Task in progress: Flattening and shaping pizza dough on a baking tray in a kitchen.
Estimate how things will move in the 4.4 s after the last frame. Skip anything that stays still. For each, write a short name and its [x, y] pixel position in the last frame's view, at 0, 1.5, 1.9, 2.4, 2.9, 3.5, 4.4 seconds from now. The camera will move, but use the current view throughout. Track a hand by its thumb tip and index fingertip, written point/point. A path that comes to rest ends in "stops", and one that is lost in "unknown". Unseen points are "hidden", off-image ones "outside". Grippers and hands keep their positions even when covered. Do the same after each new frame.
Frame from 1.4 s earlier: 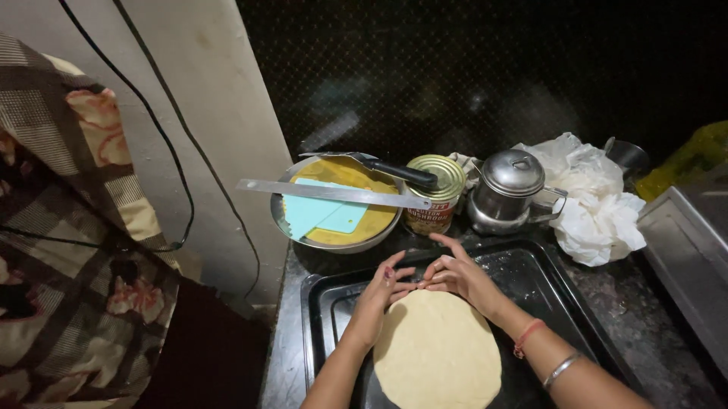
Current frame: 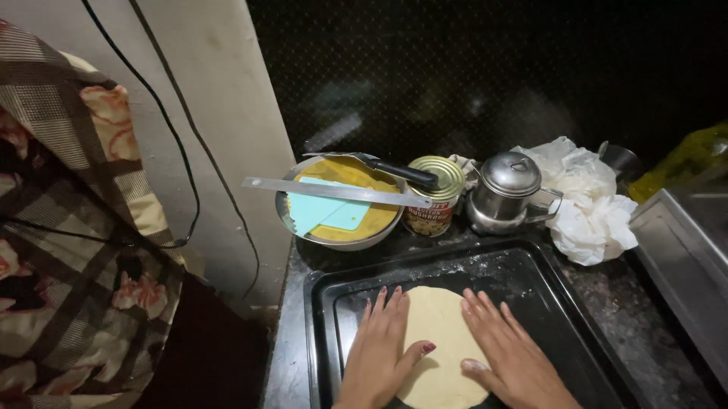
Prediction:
round pizza dough: [432, 348] [434, 339] [430, 322] [429, 323] [442, 347] stops
steel ruler: [337, 193] [337, 193] [337, 193] [337, 193] [337, 196] [367, 170] [477, 325]
left hand: [432, 343]/[401, 295] [434, 344]/[432, 325] [430, 320]/[428, 312] [424, 325]/[417, 310] [410, 307]/[384, 277] [343, 295]/[349, 293] [367, 352]/[370, 344]
right hand: [461, 362]/[467, 302] [480, 348]/[472, 313] [471, 333]/[469, 306] [476, 333]/[472, 304] [407, 245]/[403, 205] [435, 197]/[426, 169] [534, 337]/[520, 312]

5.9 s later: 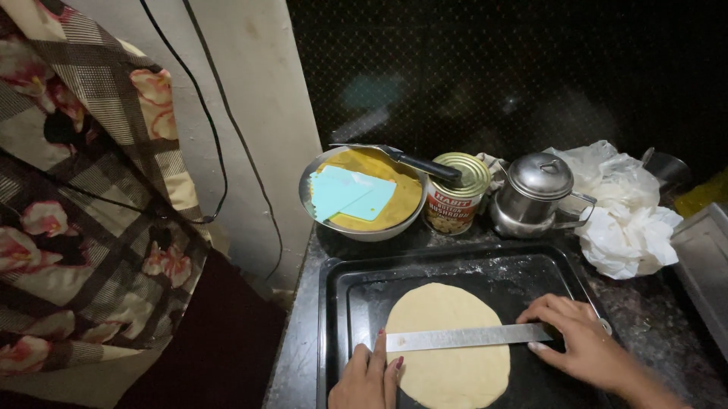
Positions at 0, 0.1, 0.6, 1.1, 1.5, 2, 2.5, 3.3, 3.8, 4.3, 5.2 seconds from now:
steel ruler: [494, 335] [494, 335] [490, 328] [489, 327] [488, 327] [490, 323] [402, 189] [418, 200] [407, 194] stops
left hand: [397, 366]/[380, 333] [396, 366]/[380, 331] [392, 358]/[381, 328] [390, 358]/[379, 328] [389, 356]/[380, 327] [379, 353]/[374, 326] [358, 304]/[366, 281] [367, 305]/[377, 288] [360, 305]/[376, 286] [367, 305]/[385, 288] [377, 305]/[388, 289]
right hand: [530, 353]/[518, 320] [526, 350]/[515, 322] [519, 340]/[509, 314] [519, 340]/[509, 310] [518, 339]/[507, 308] [521, 335]/[511, 307] [442, 213]/[444, 189] [497, 254]/[496, 235] [495, 326]/[499, 302] [483, 320]/[490, 302] [497, 333]/[505, 305]

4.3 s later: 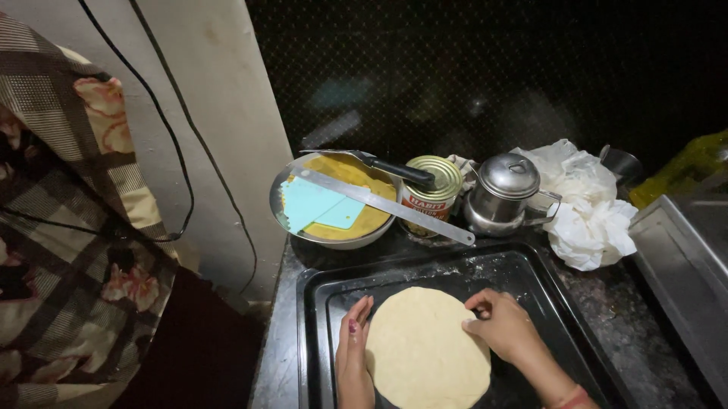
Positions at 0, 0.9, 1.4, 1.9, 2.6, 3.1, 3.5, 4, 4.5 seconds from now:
left hand: [349, 321]/[365, 300] [358, 319]/[369, 301] [361, 320]/[371, 302] [363, 322]/[373, 303] [344, 315]/[362, 295] [340, 317]/[358, 295] [337, 318]/[357, 297] [376, 327]/[379, 308] outside/[382, 325]
right hand: [464, 325]/[470, 306] [478, 337]/[484, 308] [472, 332]/[481, 296] [450, 377]/[455, 312] [406, 354]/[417, 292] [380, 376]/[385, 308] outside/[376, 337] [412, 406]/[394, 374] [477, 359]/[492, 293]

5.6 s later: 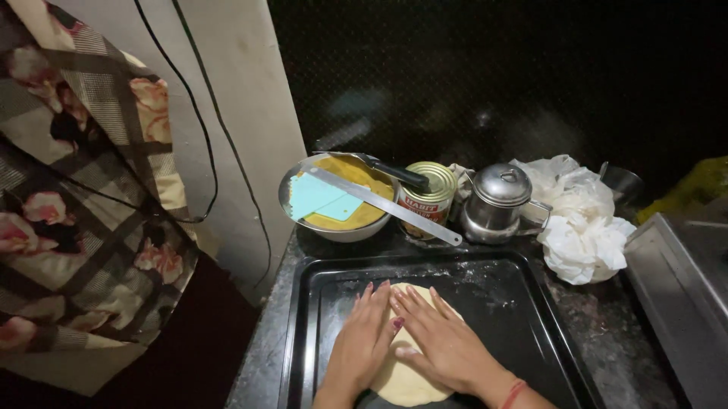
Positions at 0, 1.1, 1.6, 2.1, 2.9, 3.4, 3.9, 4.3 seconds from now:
left hand: [398, 319]/[384, 285] [353, 259]/[385, 262] [369, 264]/[393, 265] [499, 304]/[472, 275] [346, 276]/[375, 265] [342, 287]/[369, 272] [289, 278]/[343, 266] [301, 278]/[348, 268]
right hand: [398, 352]/[396, 299] [418, 335]/[415, 286] [459, 296]/[450, 272] [505, 270]/[463, 254] [395, 385]/[400, 331] [383, 399]/[375, 338] [357, 366]/[367, 303] [363, 352]/[373, 293]

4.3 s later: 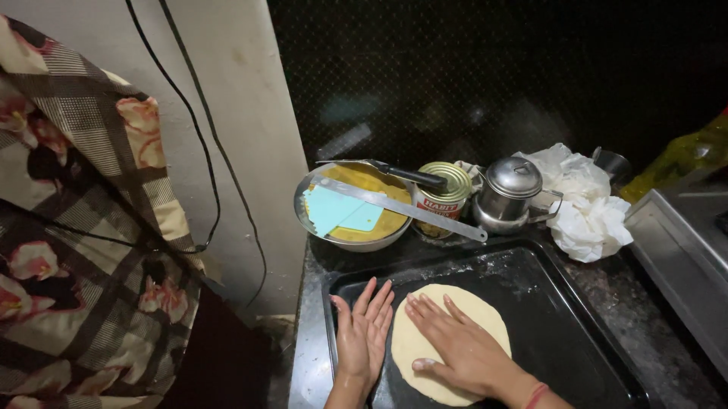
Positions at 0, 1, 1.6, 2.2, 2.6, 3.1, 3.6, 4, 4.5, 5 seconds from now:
round pizza dough: [450, 344] [448, 346] [446, 349] [445, 349] [453, 350] [472, 352] [508, 300] stops
grey-green striped cloth: [470, 174] [470, 174] [470, 174] [470, 174] [470, 174] [470, 174] [470, 174] [473, 172] [494, 144] [562, 95]
left hand: [332, 298]/[375, 280] [347, 298]/[382, 283] [398, 305]/[401, 285] [449, 407]/[415, 318] [453, 408]/[408, 317] [458, 382]/[415, 308] [511, 206]/[498, 213] [479, 139]/[473, 146] [475, 134]/[467, 145] [525, 79]/[537, 89]
right hand: [412, 367]/[410, 305] [434, 346]/[439, 292] [461, 354]/[464, 299] outside/[460, 356] outside/[452, 370] [484, 402]/[452, 363] [527, 241]/[524, 213] [484, 167]/[476, 166] [504, 117]/[507, 110] [545, 98]/[549, 65]

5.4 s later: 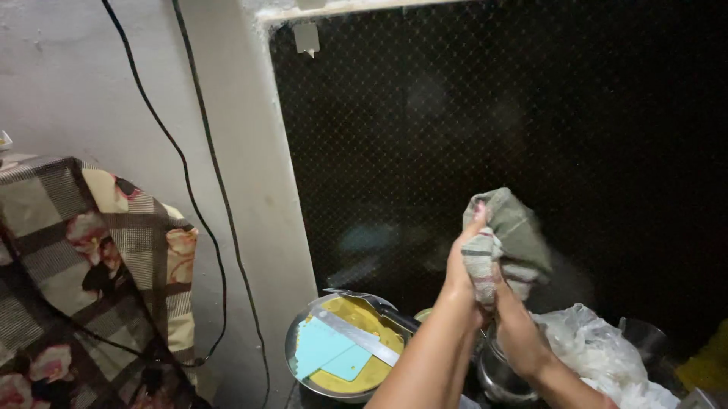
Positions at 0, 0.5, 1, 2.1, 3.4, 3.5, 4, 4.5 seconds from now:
grey-green striped cloth: [503, 243] [517, 260] [579, 285] [552, 275] [482, 293] stops
left hand: [473, 218]/[488, 236] [495, 216]/[499, 247] [573, 230]/[541, 213] [526, 289]/[565, 294] [523, 356]/[522, 319] outside/[573, 360] [358, 404]/[357, 372] outside
right hand: [502, 272]/[476, 251] [512, 266]/[495, 246] [556, 306]/[549, 260] [557, 273]/[560, 262] [536, 356]/[520, 322] outside/[524, 403] outside outside

